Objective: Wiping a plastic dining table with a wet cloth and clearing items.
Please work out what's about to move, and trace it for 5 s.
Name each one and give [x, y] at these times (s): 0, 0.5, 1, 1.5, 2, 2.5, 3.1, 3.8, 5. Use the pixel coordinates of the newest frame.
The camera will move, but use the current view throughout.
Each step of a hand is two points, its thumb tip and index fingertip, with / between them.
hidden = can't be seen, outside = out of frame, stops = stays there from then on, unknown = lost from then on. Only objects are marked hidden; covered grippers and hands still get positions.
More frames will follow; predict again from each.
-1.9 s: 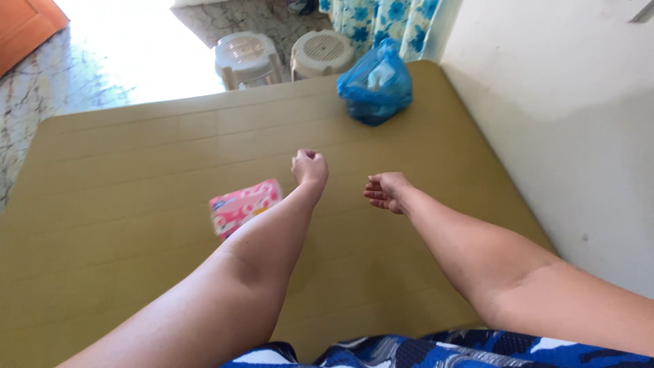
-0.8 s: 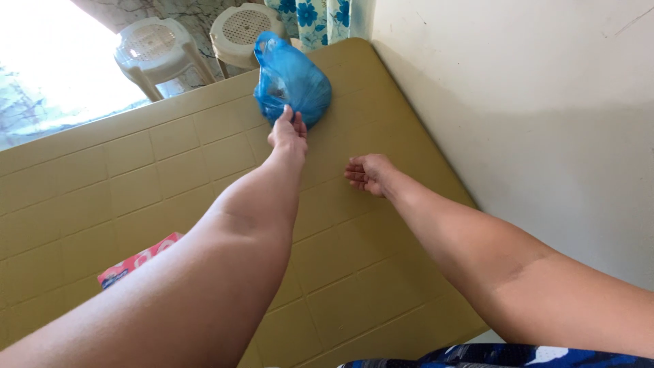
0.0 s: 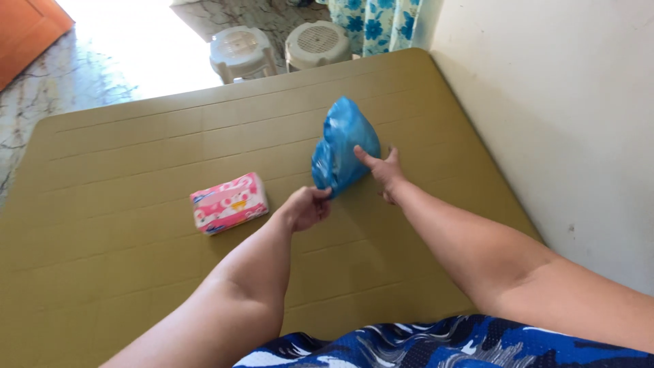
blue plastic bag: [345, 146] [336, 211] [332, 215] [326, 211] stops
left hand: [327, 188]/[323, 187] [304, 263]/[295, 258] [274, 217]/[277, 218] [135, 297]/[170, 276] outside outside unknown
right hand: [355, 149]/[391, 145] [356, 184]/[365, 190] [328, 246]/[352, 248] [274, 285]/[286, 286] outside outside outside unknown

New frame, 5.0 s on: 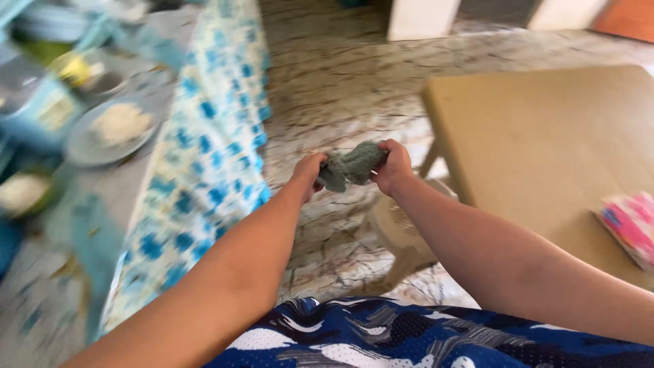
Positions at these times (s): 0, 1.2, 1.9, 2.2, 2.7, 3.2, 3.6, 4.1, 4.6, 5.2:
green cloth: [350, 166] [558, 302] outside outside outside outside outside outside outside outside
left hand: [326, 155]/[326, 158] [589, 275]/[584, 279] outside outside outside outside outside outside outside outside
right hand: [381, 143]/[377, 144] [633, 312]/[606, 307] outside outside outside outside outside outside outside outside

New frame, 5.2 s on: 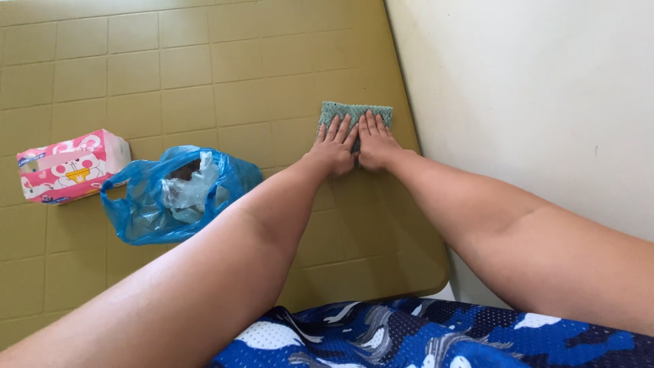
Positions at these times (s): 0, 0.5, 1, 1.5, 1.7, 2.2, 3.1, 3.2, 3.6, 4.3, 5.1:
green cloth: [355, 125] [372, 175] [379, 258] [375, 313] [375, 311] [383, 239] [370, 106] [369, 92] [369, 70] [358, 133] [323, 216]
left hand: [358, 152]/[356, 122] [375, 206]/[375, 173] [377, 295]/[383, 256] outside/[378, 311] [374, 345]/[378, 302] [381, 271]/[387, 235] [374, 128]/[370, 103] [372, 112]/[370, 88] [374, 91]/[372, 66] [362, 161]/[358, 130] [327, 250]/[321, 211]
right hand: [358, 150]/[365, 115] [376, 202]/[385, 167] [378, 286]/[395, 248] [380, 338]/[391, 303] [375, 337]/[389, 302] [382, 257]/[394, 225] [372, 125]/[377, 97] [372, 111]/[376, 83] [372, 94]/[379, 65] [366, 156]/[367, 126] [333, 248]/[326, 208]

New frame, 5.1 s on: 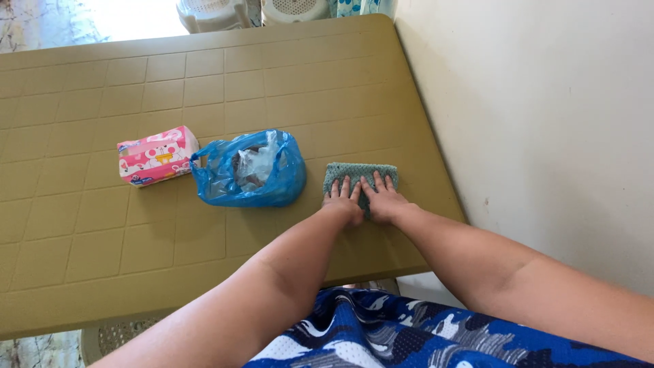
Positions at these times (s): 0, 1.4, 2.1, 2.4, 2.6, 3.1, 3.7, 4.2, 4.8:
green cloth: [361, 184] [355, 73] [352, 59] [358, 85] [363, 106] [371, 150] [375, 181] [370, 159] [368, 93]
left hand: [365, 211]/[358, 181] [355, 90]/[353, 70] [354, 77]/[351, 57] [359, 104]/[357, 83] [363, 126]/[361, 105] [371, 174]/[370, 147] [381, 207]/[369, 179] [383, 169]/[374, 144] [373, 95]/[370, 70]
right hand: [370, 210]/[363, 178] [361, 89]/[358, 67] [360, 84]/[356, 58] [364, 113]/[363, 85] [368, 133]/[368, 104] [377, 179]/[378, 146] [383, 207]/[378, 176] [382, 174]/[379, 143] [360, 106]/[380, 79]

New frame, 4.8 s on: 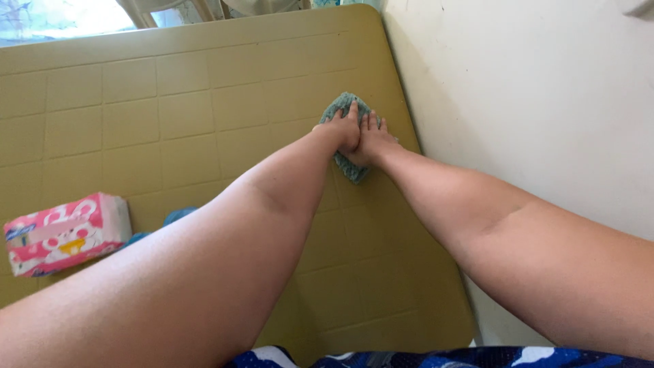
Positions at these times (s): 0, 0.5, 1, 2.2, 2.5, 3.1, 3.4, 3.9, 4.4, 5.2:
green cloth: [349, 133] [354, 100] [389, 117] [365, 282] [350, 327] outside outside outside [306, 355] [352, 342]
left hand: [356, 137]/[353, 100] [358, 107]/[362, 68] [392, 126]/[404, 98] [364, 316]/[364, 268] outside/[349, 315] outside/[289, 359] outside/[235, 359] outside/[231, 349] outside/[293, 332] [374, 363]/[363, 318]
right hand: [340, 153]/[366, 112] [349, 118]/[372, 83] [385, 139]/[407, 114] [371, 317]/[382, 274] [355, 364]/[367, 320] outside outside outside outside/[322, 345] outside/[375, 335]

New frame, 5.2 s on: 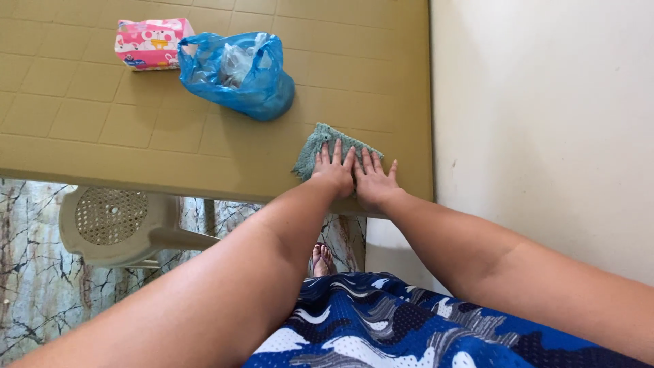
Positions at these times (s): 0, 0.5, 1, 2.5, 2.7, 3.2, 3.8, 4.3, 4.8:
green cloth: [337, 155] [322, 159] [262, 162] outside outside outside outside outside outside
left hand: [349, 177]/[350, 147] [327, 183]/[324, 152] [266, 188]/[261, 155] [1, 159]/outside outside outside outside outside outside
right hand: [360, 187]/[356, 155] [337, 187]/[334, 158] [277, 195]/[271, 160] [12, 168]/outside outside outside outside outside outside

